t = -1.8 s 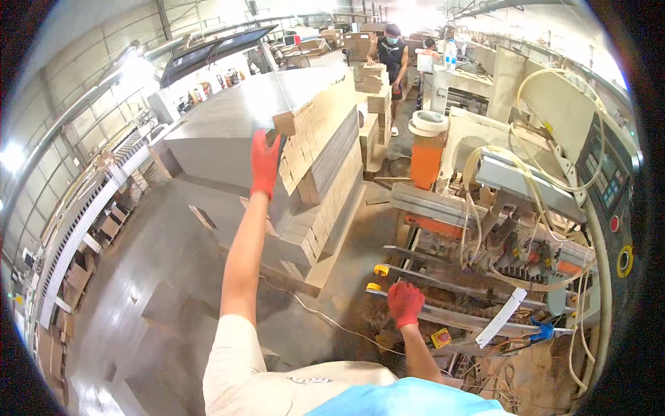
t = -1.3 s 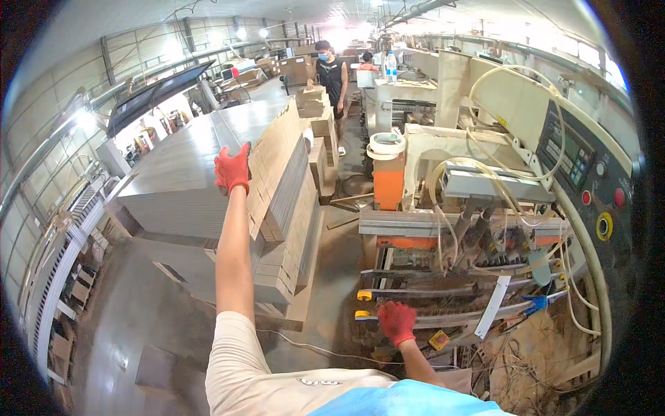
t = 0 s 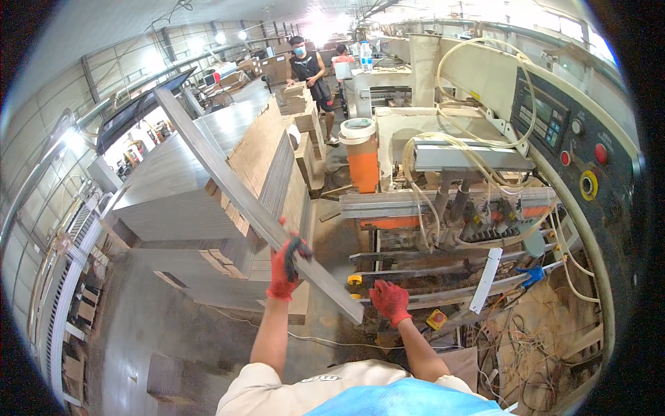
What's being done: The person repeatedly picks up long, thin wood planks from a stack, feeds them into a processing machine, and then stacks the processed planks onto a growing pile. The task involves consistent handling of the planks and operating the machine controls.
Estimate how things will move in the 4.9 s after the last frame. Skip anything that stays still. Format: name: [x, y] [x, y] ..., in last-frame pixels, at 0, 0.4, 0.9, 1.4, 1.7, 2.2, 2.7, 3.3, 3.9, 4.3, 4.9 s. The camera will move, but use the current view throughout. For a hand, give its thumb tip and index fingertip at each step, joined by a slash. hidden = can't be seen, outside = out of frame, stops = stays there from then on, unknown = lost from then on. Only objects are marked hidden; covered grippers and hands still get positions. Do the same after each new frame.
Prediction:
long gray wood plank: [260, 218] [372, 275] [357, 277] [355, 250] [347, 244] [350, 246] stops
short white board: [485, 280] [485, 280] [487, 271] [475, 281] [467, 272] stops
left hand: [293, 238]/[284, 220] [315, 308]/[301, 295] [317, 298]/[307, 281] [331, 256]/[320, 245] [331, 252]/[322, 242] [335, 255]/[325, 241] [334, 254]/[324, 238] stops
right hand: [373, 290]/[379, 288] [403, 293]/[408, 270] [476, 289]/[493, 286] [465, 314]/[473, 304] [468, 298]/[475, 274] [468, 297]/[473, 274] [467, 301]/[476, 280] [465, 297]/[474, 276] [468, 291]/[471, 293] [468, 291]/[468, 297] [466, 295]/[474, 287]

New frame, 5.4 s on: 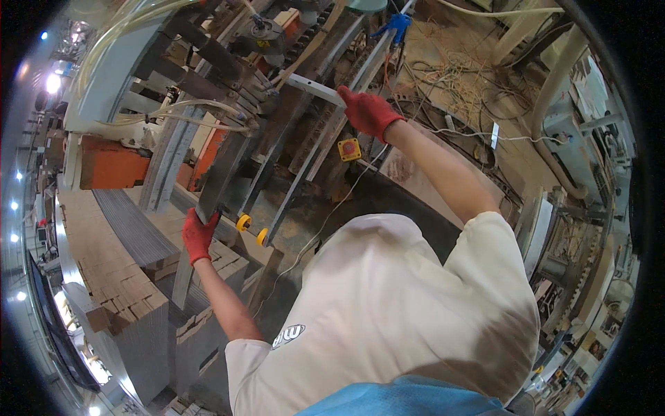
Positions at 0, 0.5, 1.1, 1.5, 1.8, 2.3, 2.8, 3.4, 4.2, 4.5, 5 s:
long gray wood plank: [215, 185] [213, 186] [219, 190] [232, 197] [230, 198] [225, 198] [230, 197] [229, 199] [245, 206] [264, 229] [296, 257]
short white board: [318, 90] [317, 91] [326, 95] [340, 125] [339, 136] [334, 145] [334, 145] [334, 145] [340, 69] [341, 68] [348, 80]
left hand: [216, 213]/[198, 213] [216, 218]/[199, 211] [225, 224]/[208, 217] [236, 235]/[215, 227] [236, 234]/[215, 222] [232, 230]/[211, 217] [235, 228]/[215, 213] [234, 233]/[214, 216] [242, 262]/[220, 250] [257, 284]/[237, 274] [270, 328]/[271, 338]
right hand: [347, 103]/[342, 91] [342, 98]/[346, 106] [347, 126]/[344, 110] [361, 130]/[343, 143] [361, 139]/[340, 153] [354, 153]/[336, 161] [353, 156]/[336, 160] [355, 155]/[336, 159] [350, 99]/[359, 79] [352, 91]/[359, 59] [328, 163]/[311, 140]

